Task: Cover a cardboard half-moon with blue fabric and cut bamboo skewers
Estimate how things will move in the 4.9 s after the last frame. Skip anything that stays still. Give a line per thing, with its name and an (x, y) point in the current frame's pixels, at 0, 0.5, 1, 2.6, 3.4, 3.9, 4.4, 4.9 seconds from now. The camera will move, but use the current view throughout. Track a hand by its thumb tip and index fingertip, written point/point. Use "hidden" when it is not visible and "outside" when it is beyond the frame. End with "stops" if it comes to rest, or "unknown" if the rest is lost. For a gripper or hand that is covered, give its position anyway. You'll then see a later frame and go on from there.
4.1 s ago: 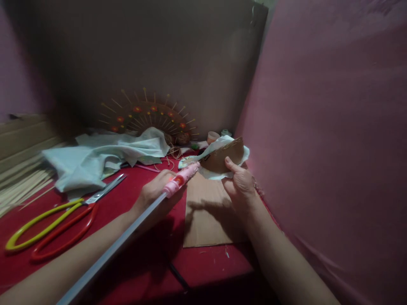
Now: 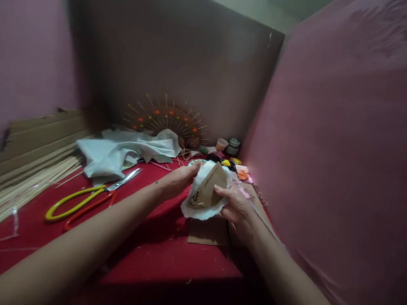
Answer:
cardboard half-moon with light blue fabric: (207, 191) (203, 193) (201, 199) (209, 189) (208, 190) (205, 194) (201, 199) (204, 190)
left hand: (202, 161)/(213, 173) (195, 161)/(209, 161) unknown
right hand: (213, 187)/(213, 173) (210, 191)/(207, 183) (208, 196)/(204, 188) (213, 186)/(213, 174) (212, 187)/(214, 174) (208, 191)/(208, 177) (204, 197)/(199, 181) (229, 172)/(202, 180)

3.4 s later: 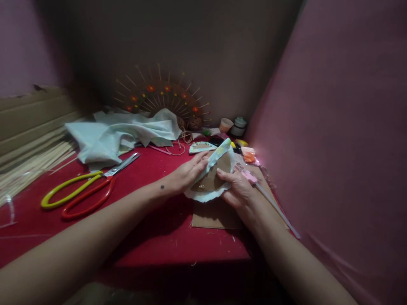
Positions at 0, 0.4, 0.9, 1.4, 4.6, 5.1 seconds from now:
pink hot glue gun: (249, 176) (249, 176) (249, 176) (249, 176) (244, 178) (212, 149)
cardboard half-moon with light blue fabric: (212, 174) (208, 178) (204, 183) (206, 174) (283, 144) (281, 142)
left hand: (211, 160)/(214, 151) (212, 158)/(217, 154) (208, 160)/(201, 172) (205, 153)/(203, 158) (246, 190)/(237, 172) (217, 162)/(213, 151)
right hand: (215, 171)/(217, 156) (211, 175)/(211, 159) (207, 181)/(201, 164) (236, 153)/(204, 163) (281, 149)/(286, 134) (284, 148)/(291, 134)

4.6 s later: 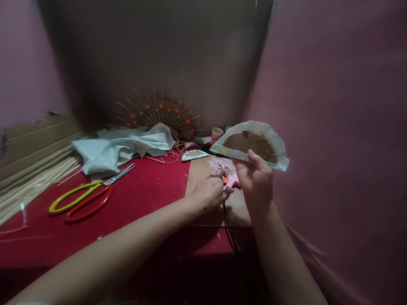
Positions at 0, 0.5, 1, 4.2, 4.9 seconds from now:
pink hot glue gun: (230, 180) (199, 156) (162, 154) (198, 177) (226, 179)
cardboard half-moon with light blue fabric: (250, 147) (247, 146) (236, 149) (245, 141) (232, 153)
left hand: (231, 191)/(224, 176) (205, 167)/(201, 158) (170, 155)/(169, 156) (198, 187)/(199, 181) (227, 177)/(228, 173)
right hand: (249, 151)/(252, 138) (250, 150)/(255, 138) (244, 149)/(249, 138) (243, 145)/(249, 136) (236, 156)/(239, 145)

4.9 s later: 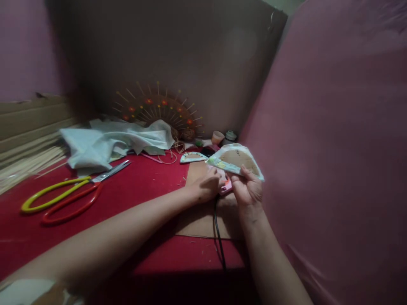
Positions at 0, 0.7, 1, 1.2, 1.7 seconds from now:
cardboard half-moon with light blue fabric: (235, 161) (216, 165) (206, 173) (206, 173) (203, 177)
left hand: (227, 184)/(227, 180) (196, 161)/(200, 166) (194, 162)/(197, 167) (193, 162)/(193, 169) (196, 170)/(192, 174)
right hand: (239, 164)/(242, 153) (220, 170)/(225, 156) (209, 177)/(214, 161) (208, 178)/(213, 162) (205, 180)/(210, 162)

